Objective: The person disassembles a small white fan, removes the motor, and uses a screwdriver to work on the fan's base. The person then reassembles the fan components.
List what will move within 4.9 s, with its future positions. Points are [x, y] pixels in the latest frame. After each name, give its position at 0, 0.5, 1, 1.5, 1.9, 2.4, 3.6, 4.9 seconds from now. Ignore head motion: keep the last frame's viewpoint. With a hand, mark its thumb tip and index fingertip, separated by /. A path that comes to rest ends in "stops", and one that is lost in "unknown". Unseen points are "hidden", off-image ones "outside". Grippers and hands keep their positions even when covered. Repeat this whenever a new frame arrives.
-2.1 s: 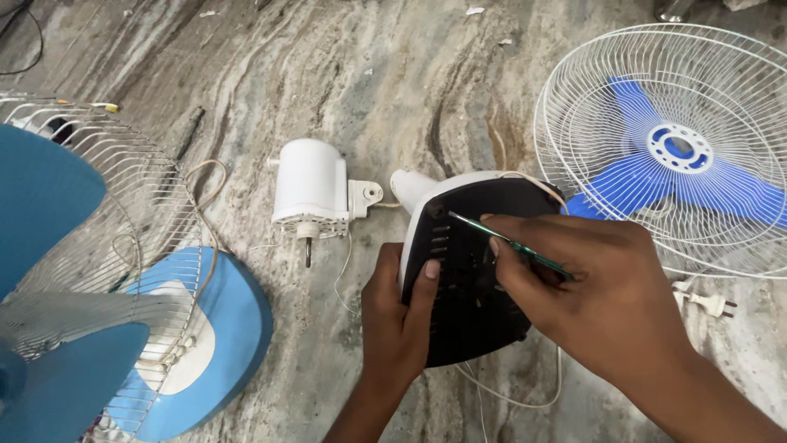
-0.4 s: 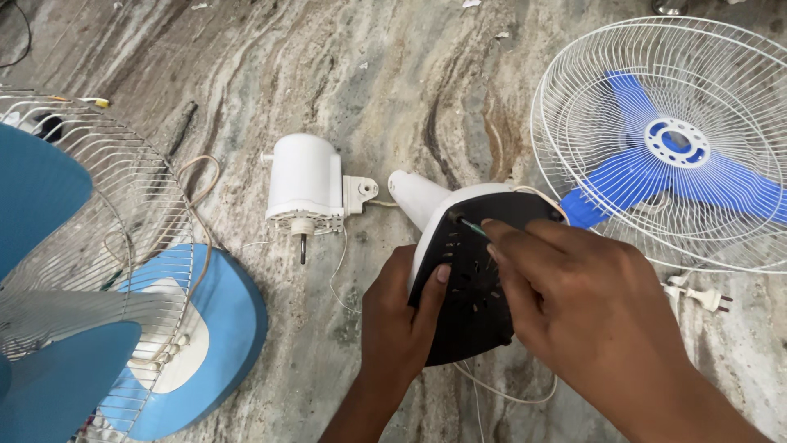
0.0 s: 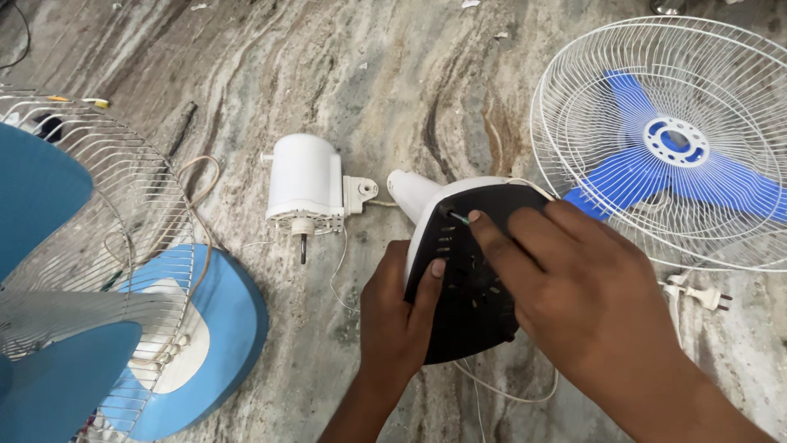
green screwdriver: [465, 220] [478, 231] [466, 226] [493, 241] [491, 239] [492, 241] [500, 236] [489, 240]
right hand: [514, 274]/[481, 216] [496, 264]/[482, 228] [500, 268]/[478, 224] [494, 257]/[484, 227] [492, 254]/[487, 231] [491, 255]/[484, 232] [515, 281]/[486, 217] [483, 259]/[473, 218]

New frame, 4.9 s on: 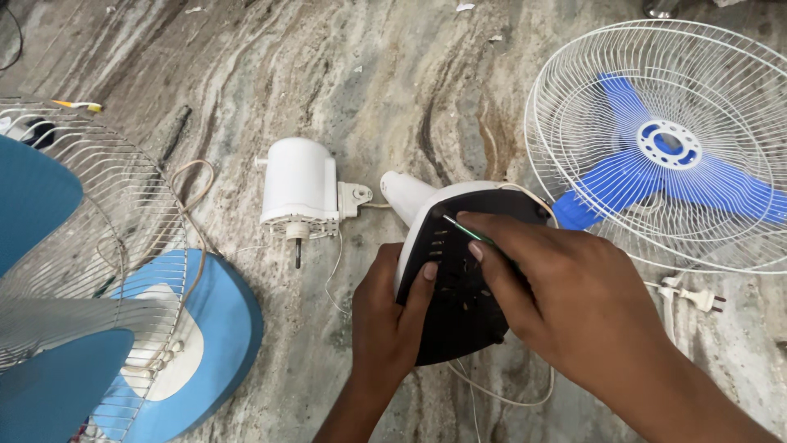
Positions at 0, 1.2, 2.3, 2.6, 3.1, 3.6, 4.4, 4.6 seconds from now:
green screwdriver: [482, 242] [487, 246] [449, 221] [443, 219] [485, 241] [482, 238] [490, 245] [483, 242]
right hand: [476, 262]/[466, 221] [477, 259]/[468, 226] [501, 291]/[466, 230] [491, 271]/[465, 222] [483, 257]/[485, 239] [480, 260]/[480, 226] [483, 256]/[483, 238] [489, 253]/[487, 244]

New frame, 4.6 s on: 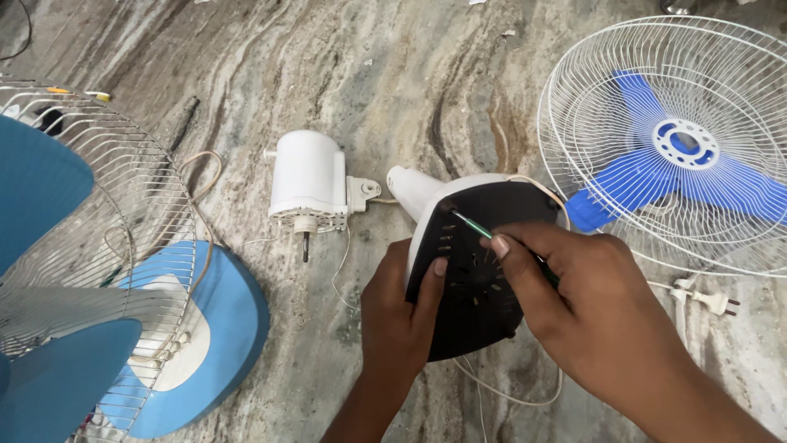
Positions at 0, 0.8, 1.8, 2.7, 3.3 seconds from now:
white fan base with black underside: [471, 260] [470, 259] [477, 266] [457, 248] [461, 252]
green screwdriver: [496, 241] [479, 225] [485, 263] [491, 240] [486, 237]
left hand: [440, 259]/[432, 250] [440, 258]/[430, 247] [460, 272]/[442, 253] [411, 253]/[411, 255] [426, 256]/[420, 258]
right hand: [502, 253]/[500, 244] [523, 261]/[497, 218] [478, 247]/[490, 217] [491, 254]/[496, 233] [476, 254]/[488, 226]

